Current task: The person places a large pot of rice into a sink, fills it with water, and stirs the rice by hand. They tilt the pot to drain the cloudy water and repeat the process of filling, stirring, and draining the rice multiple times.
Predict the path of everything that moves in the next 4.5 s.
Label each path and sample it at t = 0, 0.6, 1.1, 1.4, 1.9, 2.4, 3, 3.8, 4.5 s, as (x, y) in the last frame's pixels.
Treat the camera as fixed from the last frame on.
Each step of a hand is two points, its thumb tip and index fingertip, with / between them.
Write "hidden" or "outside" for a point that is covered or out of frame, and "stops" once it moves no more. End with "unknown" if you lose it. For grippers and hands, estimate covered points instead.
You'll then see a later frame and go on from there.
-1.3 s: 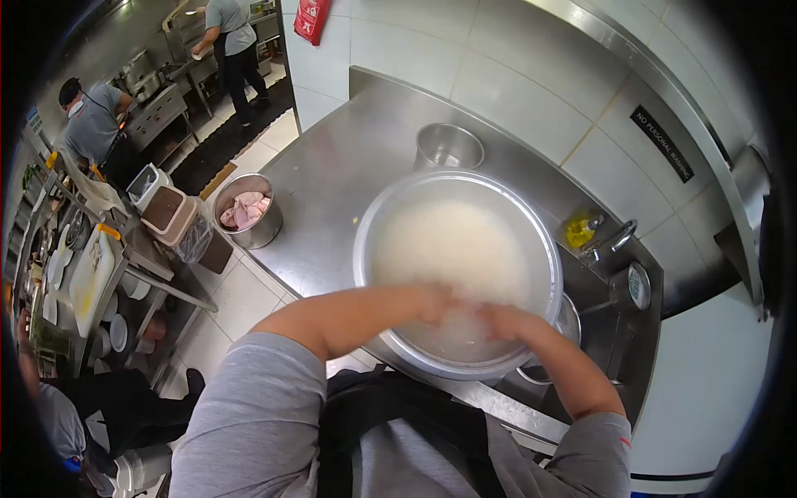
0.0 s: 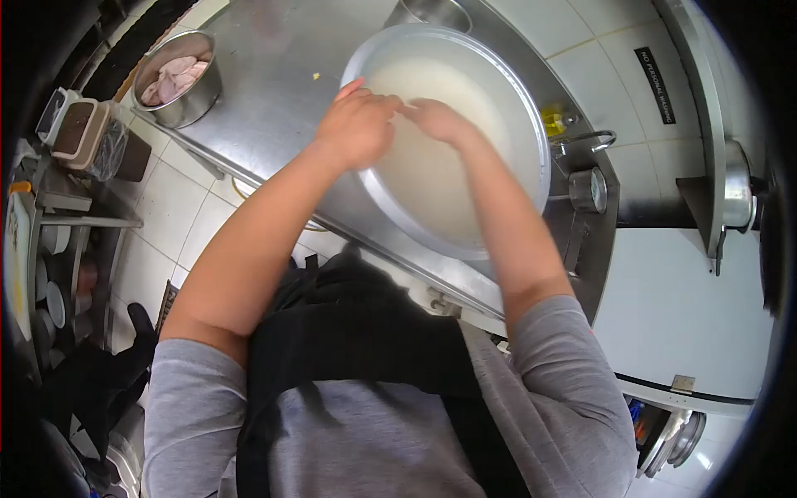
right hand: (396, 113)/(404, 115) (492, 127)/(482, 156) (443, 186)/(436, 191) (467, 71)/(454, 99) (461, 64)/(451, 97) (451, 93)/(449, 126) (512, 130)/(504, 128) (518, 227)/(526, 218) (320, 76)/(363, 81)

